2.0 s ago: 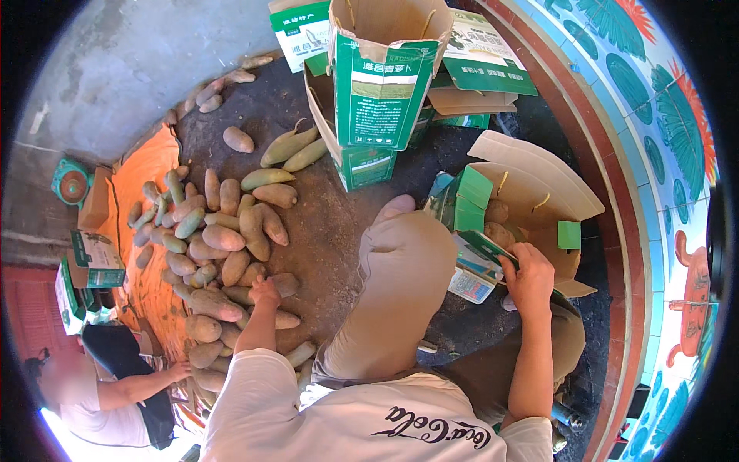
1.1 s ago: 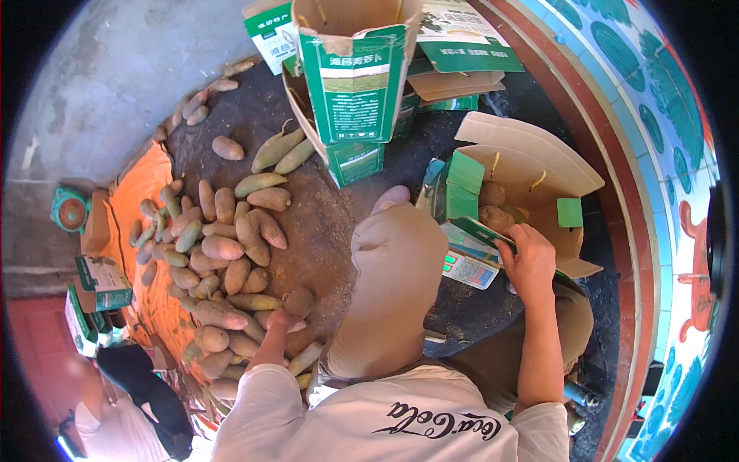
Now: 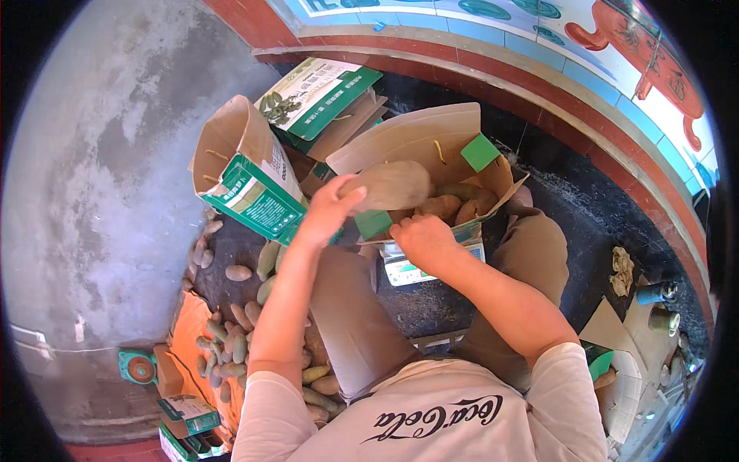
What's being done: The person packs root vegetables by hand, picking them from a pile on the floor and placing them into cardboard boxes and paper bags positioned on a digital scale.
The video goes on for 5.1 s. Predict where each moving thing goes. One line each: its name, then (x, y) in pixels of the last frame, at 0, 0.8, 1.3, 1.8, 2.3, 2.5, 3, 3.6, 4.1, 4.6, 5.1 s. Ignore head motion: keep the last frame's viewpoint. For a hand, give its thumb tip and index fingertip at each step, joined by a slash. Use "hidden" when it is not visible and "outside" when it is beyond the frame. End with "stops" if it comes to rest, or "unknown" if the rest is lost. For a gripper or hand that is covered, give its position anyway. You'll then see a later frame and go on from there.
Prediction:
large brown root vegetable: (390, 186) (467, 190) stops
tan oblong root vegetable: hidden hidden hidden hidden (316, 410) (318, 415) (322, 413) (316, 414) (295, 360) (301, 224) (413, 197)
cardboard box with green tabs: (430, 185) (426, 191) (412, 198) (414, 201) (416, 201) (411, 200) (413, 200) (413, 196) (428, 191) (433, 188) (434, 186)
left hand: (370, 196)/(364, 182) (323, 342)/(318, 339) (362, 409)/(356, 402) (332, 413)/(319, 405) (325, 405)/(313, 415) (330, 413)/(325, 419) (322, 401)/(325, 404) (312, 404)/(318, 405) (296, 367)/(306, 363) (284, 248)/(294, 240) (354, 196)/(340, 175)
right hand: (410, 243)/(405, 238) (414, 239)/(412, 236) (412, 235)/(414, 228) (414, 235)/(416, 228) (418, 234)/(419, 227) (413, 233)/(413, 225) (416, 231)/(415, 222) (409, 234)/(411, 226) (410, 244)/(409, 239) (404, 254)/(401, 246) (403, 255)/(399, 247)

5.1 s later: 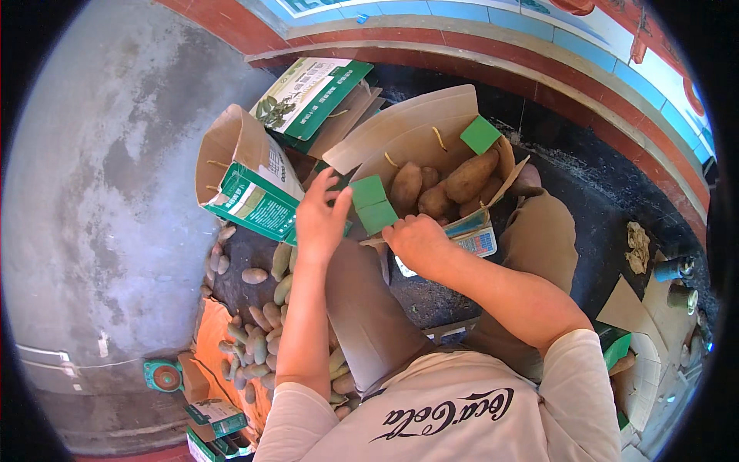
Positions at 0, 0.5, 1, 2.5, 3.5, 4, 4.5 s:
greenish tapered root vegetable: (336, 360) (336, 360) (336, 360) (336, 360) (357, 369) (349, 367) (298, 304)
cardboard box with green tabs: (432, 173) (429, 176) (422, 179) (405, 196) (408, 187) (417, 179) (431, 176)
left hand: (350, 191)/(335, 172) (308, 303)/(302, 300) (358, 387)/(349, 385) (352, 376)/(336, 367) (351, 382)/(347, 380) (354, 371)/(345, 372) (277, 313)/(278, 306)
right hand: (407, 246)/(402, 238) (409, 234)/(408, 226) (425, 226)/(428, 216) (423, 217)/(420, 205) (423, 217)/(422, 202) (421, 229)/(424, 216) (420, 233)/(416, 226)

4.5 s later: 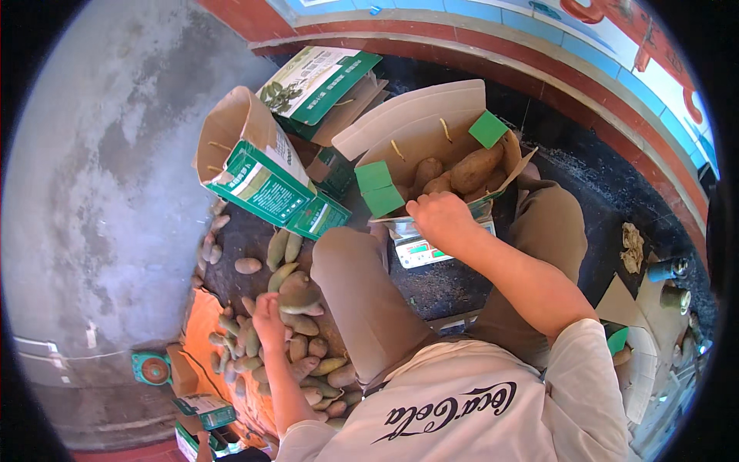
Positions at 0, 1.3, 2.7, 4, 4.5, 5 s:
greenish tapered root vegetable: (297, 293) (406, 165) stops
long pinkish-brown root vegetable: (303, 368) (303, 368) (303, 368) (312, 374) (319, 377) (315, 317)
left hand: (274, 302)/(276, 295) (398, 160)/(393, 144) (393, 382)/(383, 373) (318, 387)/(291, 382) (331, 385)/(306, 379) (314, 323)/(313, 322)
right hand: (426, 222)/(423, 215) (411, 235)/(409, 222) (436, 209)/(436, 197) (436, 204)/(434, 190) (433, 214)/(437, 203) (429, 223)/(427, 217)

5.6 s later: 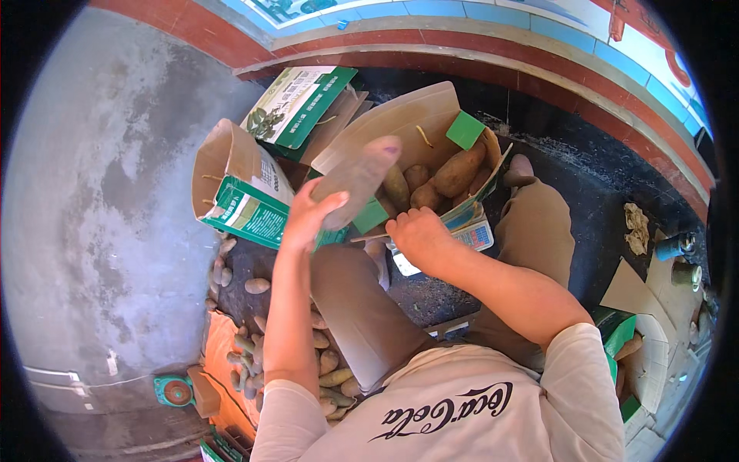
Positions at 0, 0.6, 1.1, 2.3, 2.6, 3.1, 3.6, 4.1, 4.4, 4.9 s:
long pinkish-brown root vegetable: (358, 181) (413, 177) stops
cardboard box with green tabs: (625, 356) (625, 356) (625, 356) (625, 356) (625, 356) (625, 367) (628, 367) (613, 432) (614, 441) hidden
left hand: (350, 197)/(334, 179) (296, 223)/(289, 208) (314, 312)/(313, 307) (294, 219)/(287, 208) (299, 215)/(291, 204) (286, 210)/(289, 206) (287, 212)/(290, 209) (283, 216)/(286, 211) (293, 219)/(294, 214) (320, 215)/(317, 210)
right hand: (409, 243)/(406, 233) (412, 245)/(403, 233) (414, 225)/(417, 218) (578, 284)/(582, 285) (581, 306)/(586, 303) (583, 311)/(583, 309) (589, 321)/(590, 321) (585, 407)/(588, 406) (597, 401)/(599, 401) (593, 256)/(593, 251)

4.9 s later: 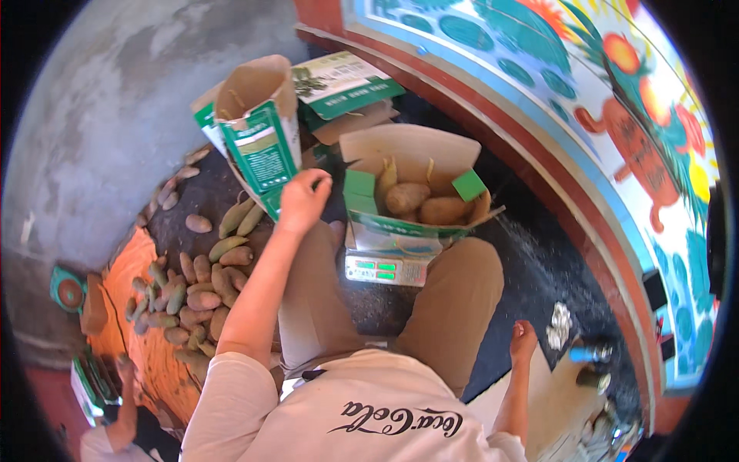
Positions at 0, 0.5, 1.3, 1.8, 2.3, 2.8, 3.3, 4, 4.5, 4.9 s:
cardboard box with green tabs: (416, 199) (416, 190) (418, 198) (465, 231) (533, 379) (536, 393) hidden hidden hidden hidden
green carton with upright brown flaps: (260, 121) (260, 121) (260, 121) (260, 121) (260, 121) (260, 121) (260, 121) (260, 121) (256, 124) (276, 135)
left hand: (329, 181)/(327, 175) (386, 221)/(388, 197) (391, 224)/(388, 221) (417, 232)/(419, 231) (495, 378)/(495, 375) (454, 243)/(454, 237) (355, 181)/(350, 179) (341, 174)/(337, 165) (267, 120)/(256, 112) (290, 114)/(279, 112)
right hand: (519, 326)/(520, 323) (503, 181)/(502, 177) (451, 162)/(456, 157) (520, 224)/(527, 227) (581, 378)/(585, 380) (588, 391)/(590, 390) (545, 228)/(546, 220) (449, 205)/(450, 201) stops

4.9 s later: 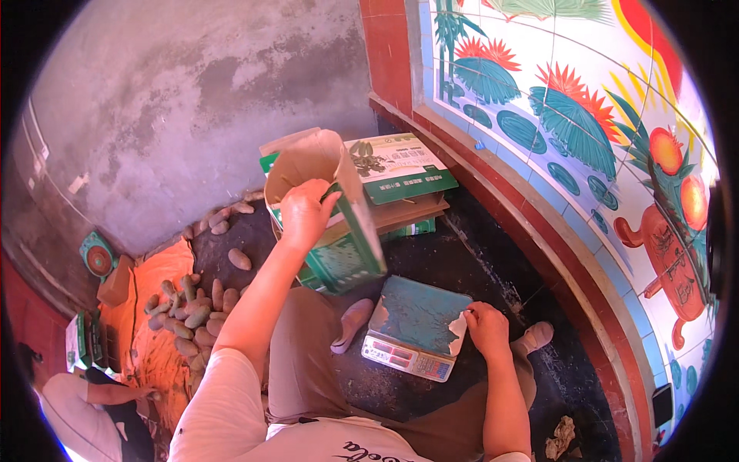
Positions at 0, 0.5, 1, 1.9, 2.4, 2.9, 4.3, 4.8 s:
green carton with upright brown flaps: (326, 210) (439, 305) (429, 327) (449, 306) (442, 307) (445, 308) (440, 312) (442, 313)
left hand: (340, 198)/(330, 194) (437, 298)/(427, 289) (442, 321)/(434, 311) (410, 299)/(409, 287) (386, 303)/(386, 296) (384, 318)/(384, 314) (312, 274)/(309, 267) (326, 310)/(321, 293)
right hand: (469, 316)/(474, 309) (504, 293)/(503, 287) (483, 314)/(493, 297) (456, 323)/(471, 313) (438, 344)/(443, 335) (443, 350)/(443, 344) (445, 354)/(448, 345) (445, 356)/(449, 349)

